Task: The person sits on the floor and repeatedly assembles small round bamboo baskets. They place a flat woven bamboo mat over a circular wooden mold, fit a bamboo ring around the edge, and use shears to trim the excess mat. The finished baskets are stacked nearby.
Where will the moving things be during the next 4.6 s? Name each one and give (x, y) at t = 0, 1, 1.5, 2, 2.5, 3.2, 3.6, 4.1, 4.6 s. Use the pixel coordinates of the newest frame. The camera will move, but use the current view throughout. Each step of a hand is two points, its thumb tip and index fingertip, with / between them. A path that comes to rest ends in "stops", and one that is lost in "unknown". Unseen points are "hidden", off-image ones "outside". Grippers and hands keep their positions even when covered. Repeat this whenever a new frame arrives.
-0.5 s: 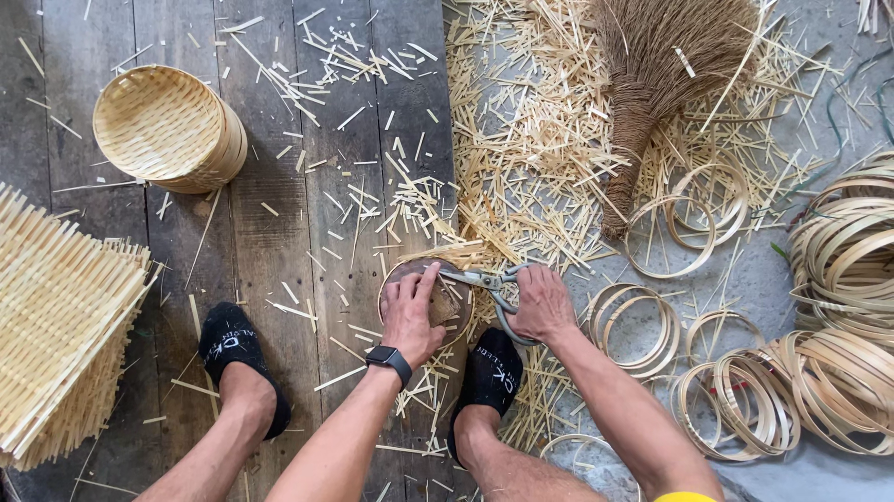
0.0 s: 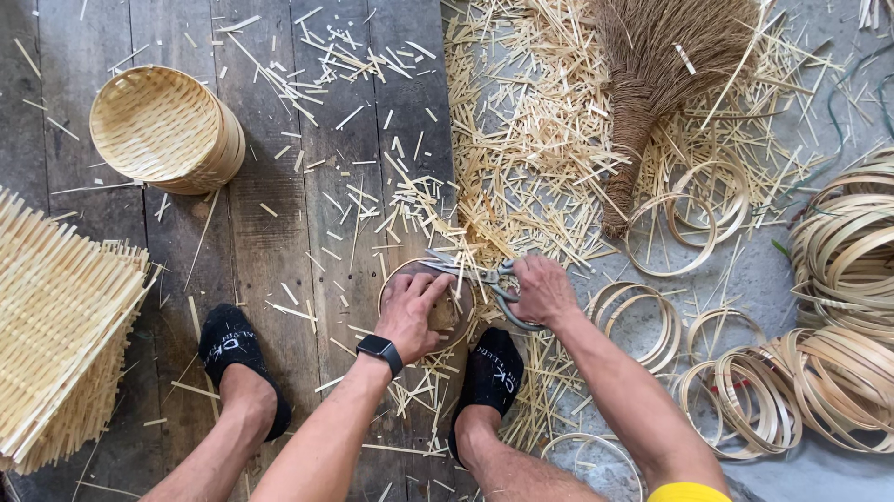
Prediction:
metal shears: (489, 278) (548, 248) stops
round wooden mold with block handle: (426, 305) (432, 314) (437, 314) (436, 319) (435, 319) (436, 297) (459, 312) (483, 318) (463, 335)
small round bamboo basket: (425, 307) (430, 314) (437, 312) (435, 318) (435, 319) (431, 296) (438, 285) (372, 284) (371, 281)
left hand: (430, 335)/(451, 277) (426, 284)/(405, 273) (430, 270)/(423, 268) (404, 271)/(395, 269) (397, 312)/(391, 309) (413, 319)/(415, 310) (438, 287)/(427, 267) (315, 283)/(330, 281) (349, 331)/(368, 306)
right hand: (514, 291)/(523, 276) (549, 291)/(574, 261) (464, 292)/(466, 290) (474, 305)/(483, 298) (471, 314)/(473, 315) (472, 306)/(466, 303) (439, 324)/(462, 305) (508, 334)/(485, 303) (487, 353)/(479, 330)

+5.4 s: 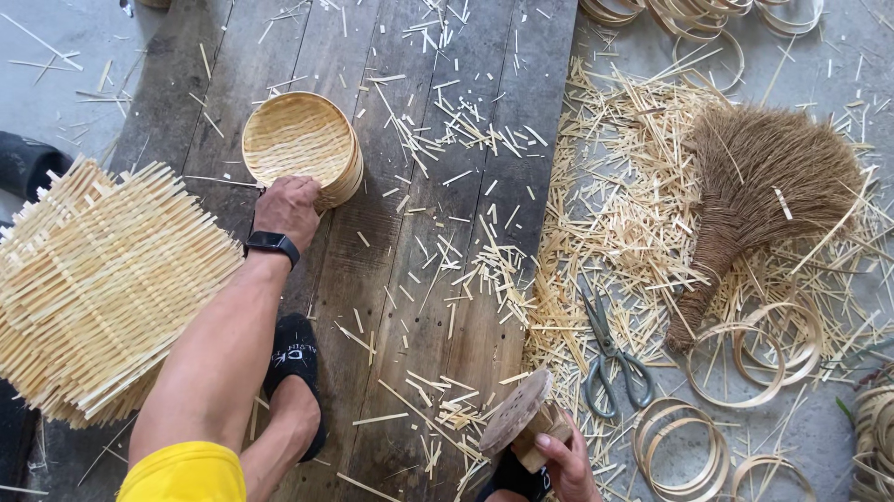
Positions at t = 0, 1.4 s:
round wooden mold with block handle: (522, 416) (461, 368)
small round bamboo basket: (298, 142) (275, 143)
left hand: (302, 195)/(317, 187) (164, 344)/(127, 280)
right hand: (545, 439)/(538, 404) (499, 391)/(483, 396)

